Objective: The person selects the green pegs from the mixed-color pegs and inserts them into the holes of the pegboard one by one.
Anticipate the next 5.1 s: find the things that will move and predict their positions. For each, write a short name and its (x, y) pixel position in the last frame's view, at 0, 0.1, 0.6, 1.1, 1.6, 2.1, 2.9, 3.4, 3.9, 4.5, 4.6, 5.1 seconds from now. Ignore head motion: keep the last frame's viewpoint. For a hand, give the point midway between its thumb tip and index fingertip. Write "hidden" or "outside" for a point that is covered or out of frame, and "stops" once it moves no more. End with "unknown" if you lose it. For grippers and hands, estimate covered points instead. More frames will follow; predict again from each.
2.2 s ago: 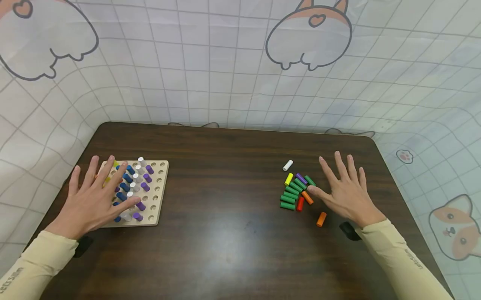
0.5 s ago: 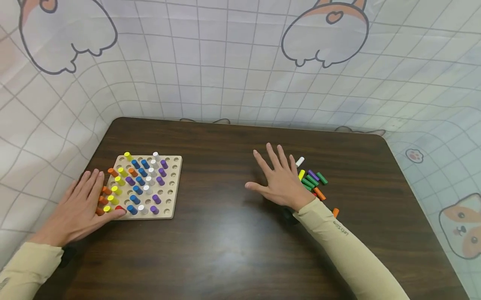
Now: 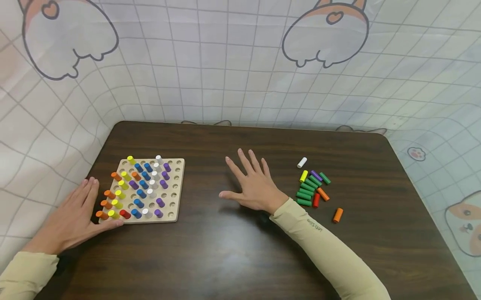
wooden pegboard with colored pegs: (146, 189) (146, 189) (146, 189) (146, 189) (145, 189) (145, 190) (155, 187) (162, 187) (170, 186) (184, 185) (186, 185) (197, 184)
left hand: (114, 199) (113, 200) (113, 201) (121, 202) (122, 201) (122, 201) (132, 197) (141, 196) (151, 194) (166, 192) (168, 192) (180, 190)

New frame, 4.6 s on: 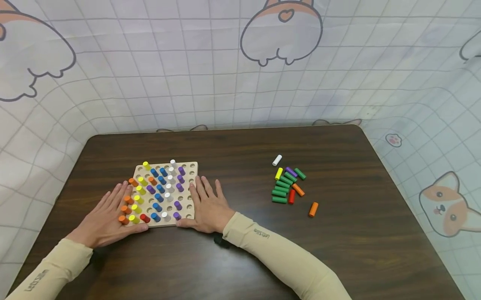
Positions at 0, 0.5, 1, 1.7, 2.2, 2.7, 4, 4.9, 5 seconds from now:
wooden pegboard with colored pegs: (162, 193) (174, 191) (186, 189) (202, 190) hidden hidden (210, 193) stops
left hand: (142, 202) (155, 199) (167, 197) (182, 197) unknown

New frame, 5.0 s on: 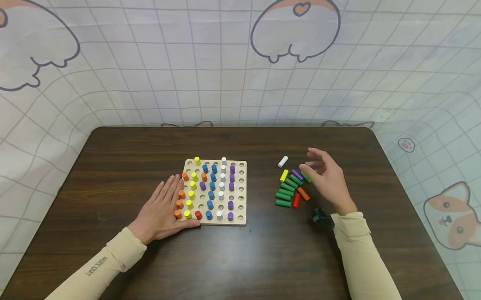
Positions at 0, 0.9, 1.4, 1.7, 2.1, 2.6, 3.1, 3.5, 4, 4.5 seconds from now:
green peg: (306, 177) (306, 177) (306, 177) (306, 177) (306, 178) (307, 180) (307, 176) (307, 173) (305, 171) (293, 165)
right hand: (301, 157) (307, 168) (306, 170) (305, 173) (305, 175) (305, 178) (306, 175) (304, 172) (301, 170) (290, 165)

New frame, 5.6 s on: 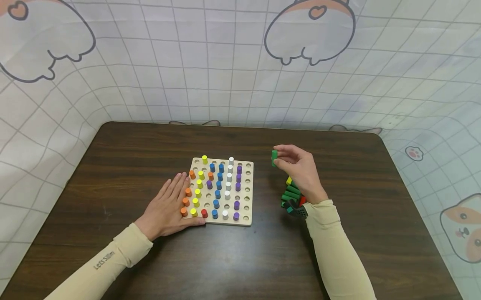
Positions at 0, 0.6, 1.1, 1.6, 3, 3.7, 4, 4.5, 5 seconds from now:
green peg: (274, 157) (263, 155) (259, 157) (255, 158) (249, 160) stops
right hand: (272, 155) (261, 153) (258, 156) (254, 158) (248, 161) (248, 162) (247, 162) (248, 162) (257, 159)

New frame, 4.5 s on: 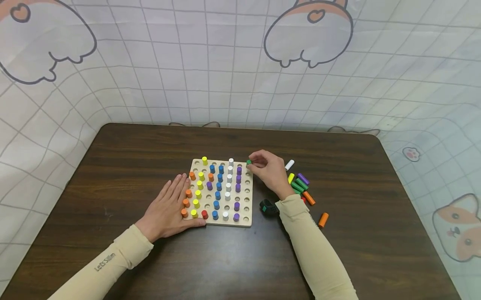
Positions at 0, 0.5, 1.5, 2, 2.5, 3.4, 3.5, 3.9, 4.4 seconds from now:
green peg: hidden hidden (289, 206) (289, 206) (289, 206) (284, 211) (283, 211) (281, 214) (280, 217)
right hand: (248, 162) (256, 160) (281, 174) (286, 191) (285, 200) (281, 207) (280, 209) (278, 212) (275, 215)

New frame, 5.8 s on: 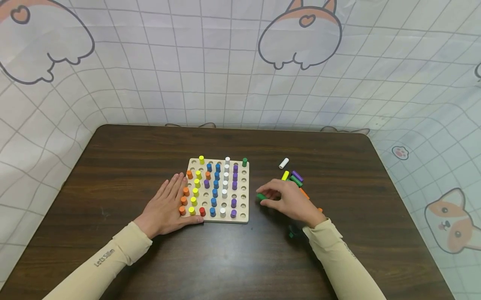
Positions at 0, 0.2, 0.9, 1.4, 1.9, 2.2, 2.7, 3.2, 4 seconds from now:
green peg: (262, 197) (258, 191) (248, 171) (247, 160) (246, 162) (247, 164) (245, 167) stops
right hand: (258, 197) (254, 191) (245, 171) (244, 161) (244, 163) (244, 165) stops

